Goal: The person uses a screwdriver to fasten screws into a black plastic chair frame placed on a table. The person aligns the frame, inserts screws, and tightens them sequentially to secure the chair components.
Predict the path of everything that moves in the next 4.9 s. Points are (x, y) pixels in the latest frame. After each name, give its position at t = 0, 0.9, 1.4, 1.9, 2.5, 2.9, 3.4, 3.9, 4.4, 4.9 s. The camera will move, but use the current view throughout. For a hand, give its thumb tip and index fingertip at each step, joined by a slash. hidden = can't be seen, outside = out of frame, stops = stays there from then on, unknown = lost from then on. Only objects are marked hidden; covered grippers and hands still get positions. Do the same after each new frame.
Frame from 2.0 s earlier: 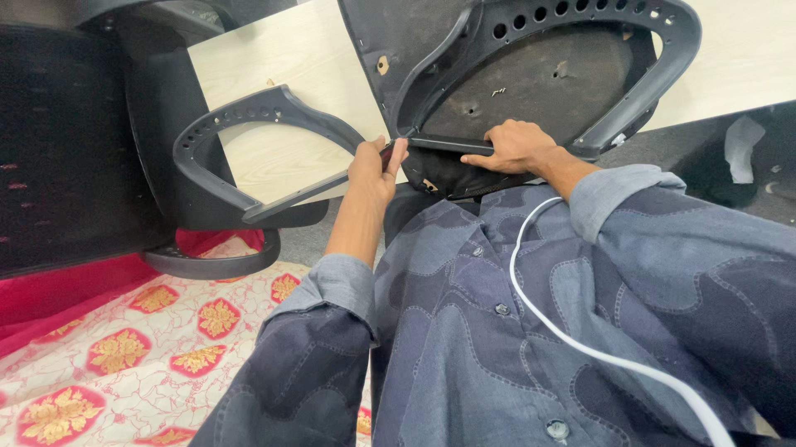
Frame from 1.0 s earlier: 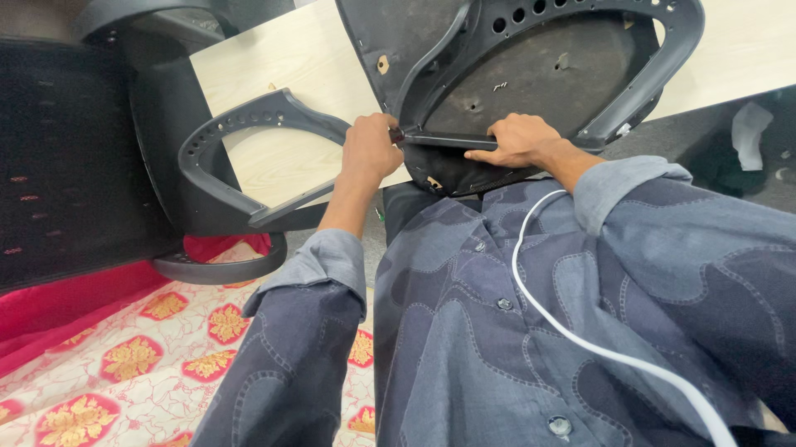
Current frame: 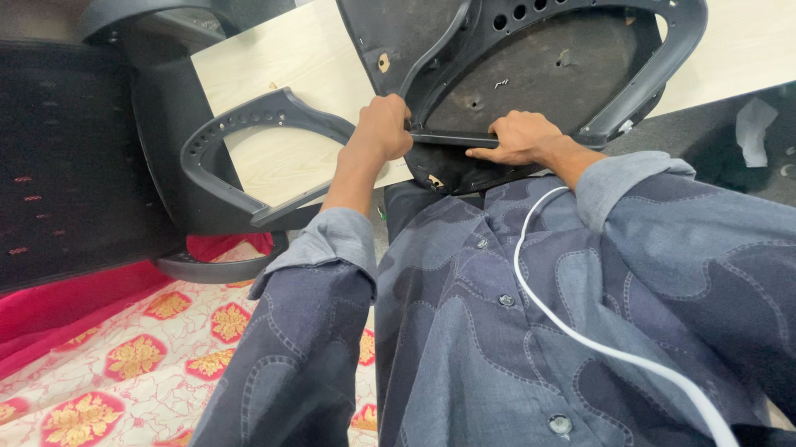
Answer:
screwdriver with dark red handle: (400, 128) (398, 137) (401, 124) (390, 141) (392, 135) (385, 142) (393, 130) (390, 139) stops
left hand: (398, 134)/(405, 117) (398, 134)/(397, 141) (396, 136)/(396, 117) (383, 127)/(388, 133) (398, 144)/(396, 124) (368, 126)/(378, 134) (392, 138)/(387, 129) (386, 128)/(387, 142) (391, 133)/(396, 137) (397, 149)/(392, 139)

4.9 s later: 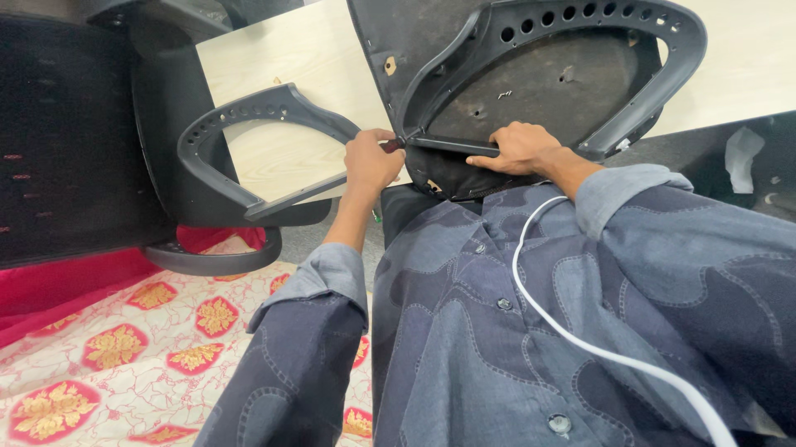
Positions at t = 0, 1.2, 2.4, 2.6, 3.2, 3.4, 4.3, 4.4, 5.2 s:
screwdriver with dark red handle: (392, 145) (398, 146) (400, 149) (398, 154) (399, 149) (401, 145) (411, 151) (409, 154) (402, 156)
left hand: (397, 154)/(393, 143) (397, 140)/(399, 150) (396, 142)/(397, 149) (386, 139)/(397, 150) (398, 155)/(395, 159) (399, 157)/(393, 150) (416, 153)/(419, 156) (411, 168)/(417, 169) (393, 148)/(399, 151)

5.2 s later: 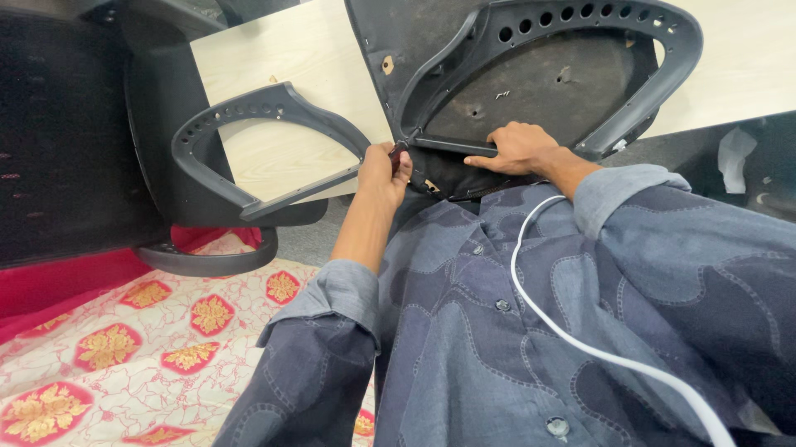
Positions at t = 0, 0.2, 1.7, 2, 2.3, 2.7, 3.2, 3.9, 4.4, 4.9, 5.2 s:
left hand: (389, 145)/(395, 147) (392, 139)/(398, 144) (377, 155)/(401, 157) (392, 142)/(403, 148) (399, 143)/(403, 154) (393, 161)/(394, 145) (387, 165)/(395, 143) (390, 148)/(405, 154) (408, 165)/(410, 163) (415, 184)/(407, 167) (416, 156)/(401, 164)
right hand: (468, 163)/(495, 148) (468, 163)/(495, 149) (469, 164)/(495, 152) (468, 164)/(495, 149) (469, 165)/(496, 150) (469, 164)/(495, 148) (470, 152)/(491, 142) (509, 100)/(508, 88) (507, 99)/(512, 96) (510, 98)/(518, 91) (513, 99)/(520, 87)

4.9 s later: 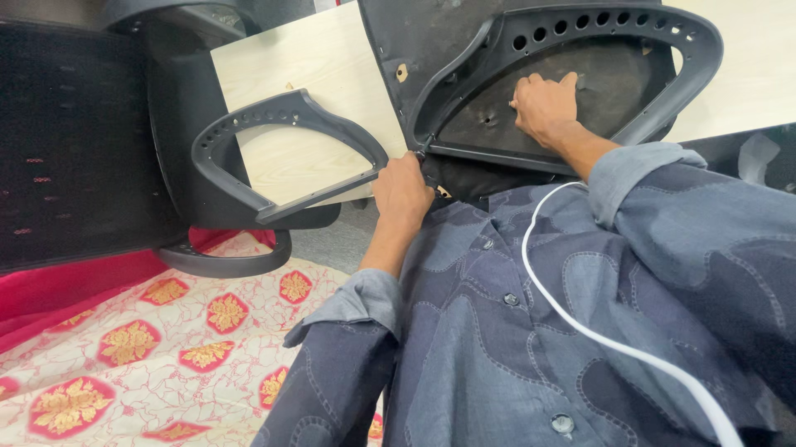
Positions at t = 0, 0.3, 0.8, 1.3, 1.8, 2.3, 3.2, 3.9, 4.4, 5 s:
screwdriver with dark red handle: (419, 155) (417, 154) (413, 152) (440, 138) (437, 177) (450, 173) (461, 169) (453, 174) (461, 171) (459, 114)
small metal screw: hidden (512, 102) (523, 98) (473, 111) (458, 115) (477, 118) (478, 117) (476, 134) (482, 128) hidden
left hand: (422, 186)/(414, 170) (423, 159)/(408, 167) (414, 160)/(404, 171) (449, 140)/(456, 175) (441, 161)/(452, 140) (431, 126)/(490, 141) (473, 123)/(483, 130) (466, 121)/(477, 125) (471, 125)/(479, 124) (446, 72)/(449, 67)
right hand: (516, 105)/(524, 98) (519, 106)/(526, 95) (530, 86)/(531, 85) (480, 113)/(477, 106) (467, 121)/(464, 108) (484, 121)/(483, 107) (486, 121)/(478, 103) (486, 137)/(478, 123) (493, 133)/(491, 103) (463, 145)/(458, 104)

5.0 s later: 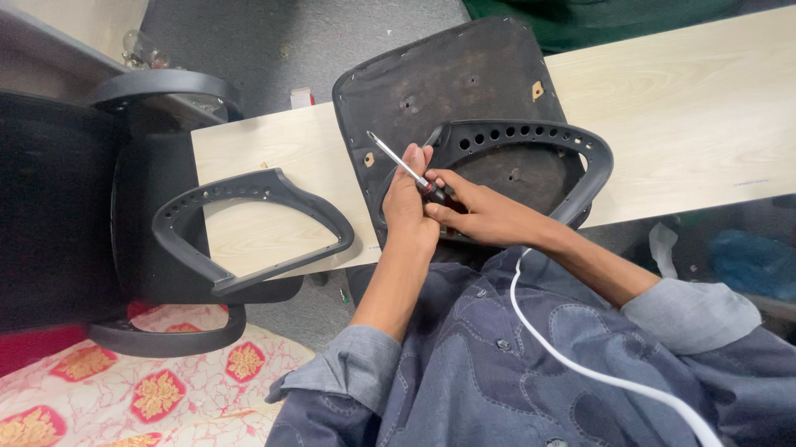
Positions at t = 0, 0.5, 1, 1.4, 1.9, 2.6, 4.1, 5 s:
screwdriver with dark red handle: (425, 185) (492, 170) (506, 180) (513, 185) (515, 191) (510, 198) (514, 202) (547, 190)
black plastic armrest frame with holes: (506, 140) (506, 140) (506, 140) (506, 140) (506, 140) (506, 140) (529, 140) (529, 146)
small metal screw: hidden hidden (440, 145) (443, 152) (444, 158) (445, 157) (469, 197) (502, 181)
left hand: (414, 153)/(417, 149) (384, 157)/(386, 149) (431, 151)/(435, 147) (430, 149)/(433, 140) (435, 153)/(436, 143) (435, 152)/(439, 138) (419, 235)/(408, 236) (434, 262)/(416, 260)
right hand: (428, 209)/(424, 177) (486, 196)/(479, 155) (501, 196)/(493, 169) (507, 199)/(500, 172) (506, 205)/(500, 178) (507, 214)/(498, 191) (518, 209)/(526, 200) (546, 197)/(559, 185)

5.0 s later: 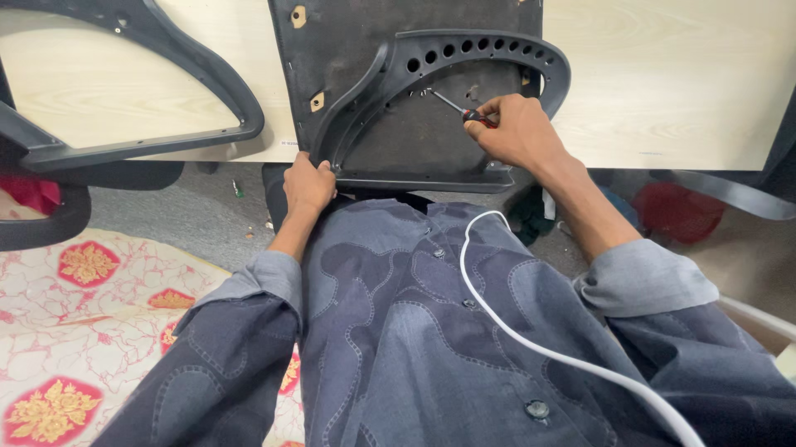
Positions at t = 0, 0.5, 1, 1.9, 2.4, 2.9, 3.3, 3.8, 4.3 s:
screwdriver with dark red handle: (470, 115) (471, 106) (467, 104) (461, 99) (456, 101) (453, 78) (457, 77) (430, 71) (427, 76)
black plastic armrest frame with holes: (463, 57) (470, 69) (470, 67) (468, 65) (461, 68) (440, 58) (449, 64) (451, 54) (441, 53)
left hand: (326, 164)/(304, 157) (377, 143)/(354, 70) (390, 150)/(365, 64) (397, 151)/(369, 67) (392, 151)/(366, 69) (386, 147)/(365, 70) (407, 137)/(407, 124) (389, 82)/(410, 93) (391, 75)/(407, 87)
right hand: (468, 123)/(482, 114) (471, 114)/(485, 111) (466, 112)/(481, 114) (466, 110)/(471, 105) (455, 117)/(477, 91) (457, 65)/(473, 57) (439, 92)/(470, 38) (421, 61)/(441, 70) (424, 91)/(424, 59)

